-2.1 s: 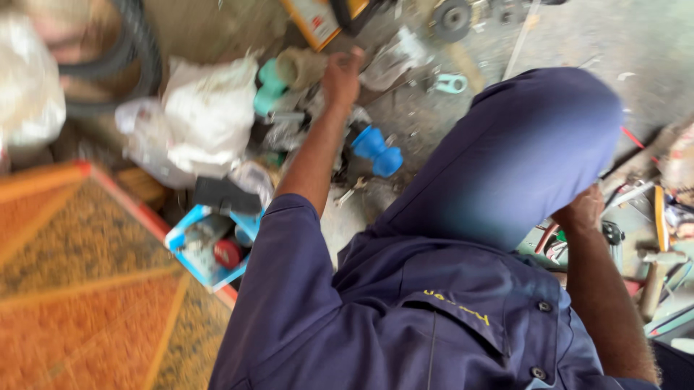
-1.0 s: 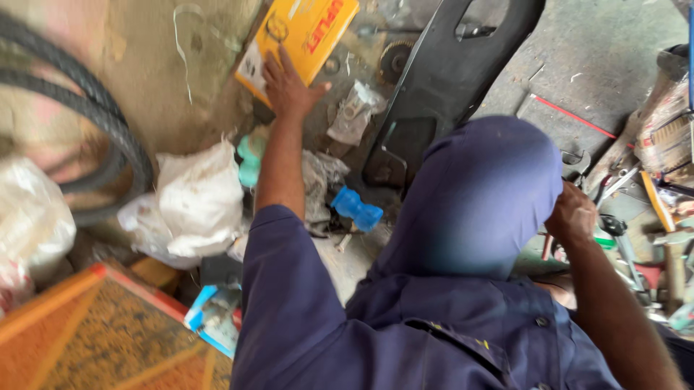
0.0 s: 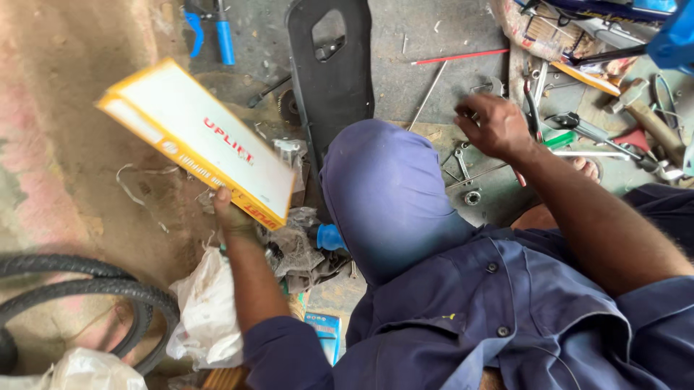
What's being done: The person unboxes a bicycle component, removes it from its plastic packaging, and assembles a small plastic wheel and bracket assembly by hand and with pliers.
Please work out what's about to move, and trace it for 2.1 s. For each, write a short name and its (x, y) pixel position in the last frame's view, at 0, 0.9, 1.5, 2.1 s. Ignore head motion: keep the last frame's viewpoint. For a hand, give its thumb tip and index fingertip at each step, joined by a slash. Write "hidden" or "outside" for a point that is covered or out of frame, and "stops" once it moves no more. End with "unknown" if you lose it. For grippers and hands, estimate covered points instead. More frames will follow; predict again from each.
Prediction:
yellow and white cardboard box: (201, 143) (385, 9) (364, 38) (387, 55)
left hand: (231, 181)/(231, 155) outside outside (302, 26)/outside
right hand: (457, 119)/(459, 109) (458, 97)/(496, 26) (464, 95)/(462, 78) (453, 106)/(466, 100)

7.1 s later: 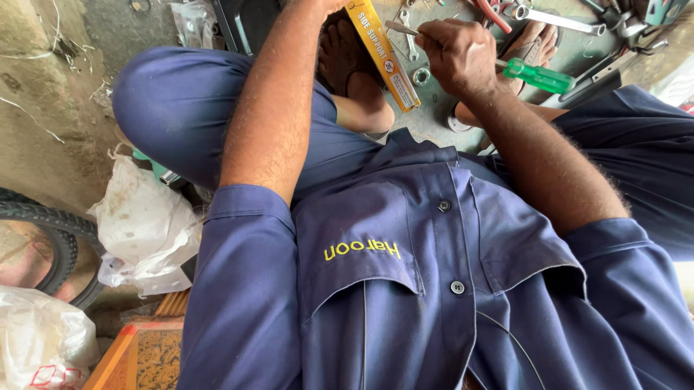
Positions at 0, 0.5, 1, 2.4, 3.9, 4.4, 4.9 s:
yellow and white cardboard box: hidden hidden hidden (402, 72) (399, 73) (402, 60) (404, 56)
green-handled screwdriver: (504, 66) (514, 54) (531, 60) hidden (478, 59) stops
black and lime training wheel: hidden hidden hidden (426, 12) outside hidden hidden
right hand: (421, 35)/(423, 33) (417, 35)/(416, 39) (446, 24)/(445, 20) (427, 19)/outside (402, 24)/(423, 7) unknown

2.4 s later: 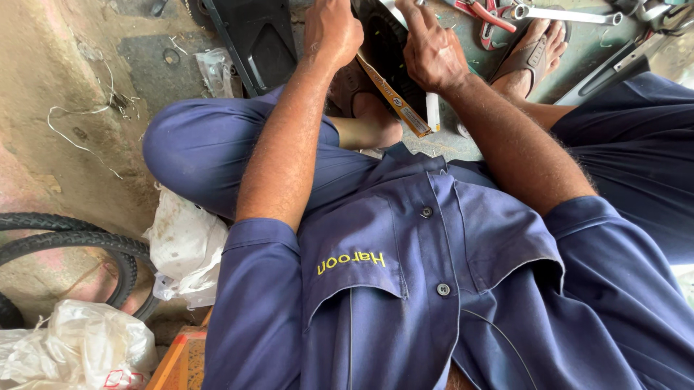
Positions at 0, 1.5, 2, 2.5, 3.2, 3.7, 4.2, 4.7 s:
yellow and white cardboard box: (399, 87) (398, 88) (398, 75) (400, 71) (411, 92) (407, 86) (413, 54) (388, 84)
black and lime training wheel: (385, 43) (372, 31) hidden hidden (452, 38) stops
left hand: (348, 16)/outside (357, 9)/outside (365, 14)/(359, 11) (369, 0)/(367, 3) (373, 8)/outside outside outside (360, 46)/(365, 12)
right hand: (413, 36)/outside (392, 43)/(410, 24) unknown

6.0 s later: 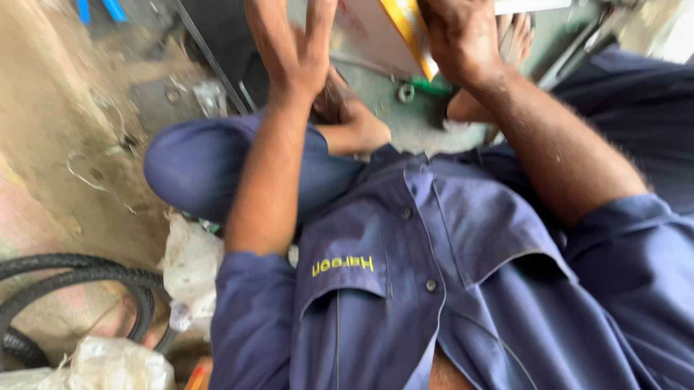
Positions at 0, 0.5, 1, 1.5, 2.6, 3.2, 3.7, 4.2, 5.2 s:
yellow and white cardboard box: (385, 32) (358, 61) (330, 70) (304, 58) (105, 286) (180, 142) (109, 210) (123, 211) (123, 211)
black and lime training wheel: hidden hidden hidden hidden (410, 34) (428, 71) (401, 51) (348, 21) (379, 44)
clear plastic bag of metal brackets: hidden hidden (435, 0) outside outside outside outside (424, 39) outside
left hand: (325, 1)/outside outside/(288, 14) (285, 29)/(260, 14) (226, 43)/(232, 30) (77, 165)/(74, 155) (94, 199)/(103, 193) (91, 188)/(90, 182) (255, 2)/outside (384, 40)/(342, 21)
right hand: (435, 13)/(418, 7) (418, 19)/(391, 12) (379, 79)/(357, 43) (368, 45)/(353, 42) (434, 27)/outside (447, 54)/(443, 29) (426, 54)/(428, 28) outside/(389, 2) (464, 13)/(458, 2)

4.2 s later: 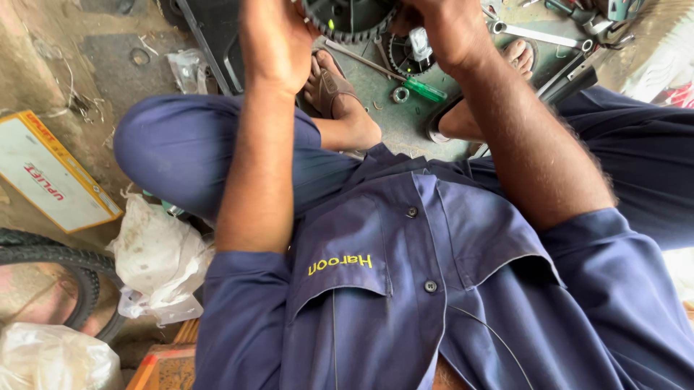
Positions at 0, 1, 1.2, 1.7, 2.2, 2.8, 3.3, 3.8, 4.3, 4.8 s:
black and lime training wheel: (349, 9) (370, 38) (371, 47) (370, 65) stops
clear plastic bag of metal brackets: (421, 41) (476, 8) (439, 16) (430, 44) (446, 21) (431, 12) (403, 23) (393, 9) (366, 76) (401, 50)
left hand: outside (375, 35)/(333, 7) (382, 26)/outside (389, 4)/outside (403, 17)/outside (397, 15)/(393, 1) (389, 14)/outside (364, 8)/outside (360, 15)/(370, 6) outside
right hand: outside (453, 22)/(449, 9) (460, 4)/outside (402, 47)/(420, 32) outside outside/(435, 2) (391, 52)/(410, 12) (393, 44)/(415, 25) (392, 92)/(392, 74) (385, 86)/(401, 51)

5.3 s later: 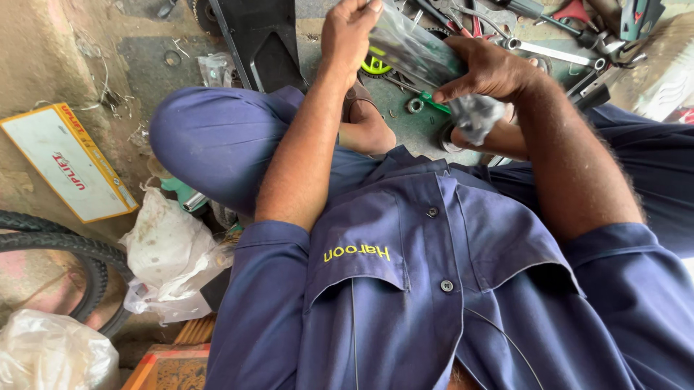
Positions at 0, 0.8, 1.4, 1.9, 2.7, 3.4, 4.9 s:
clear plastic bag of metal brackets: (428, 63) (421, 39) (420, 25) (441, 16) outside outside outside
left hand: (381, 6)/(384, 11) (383, 10)/(369, 22) (424, 42)/(417, 0) (419, 32)/outside outside outside outside
right hand: (432, 105)/(433, 68) (454, 78)/(443, 9) (446, 40)/(444, 24) (476, 17)/outside outside (458, 26)/(456, 20) (447, 57)/outside

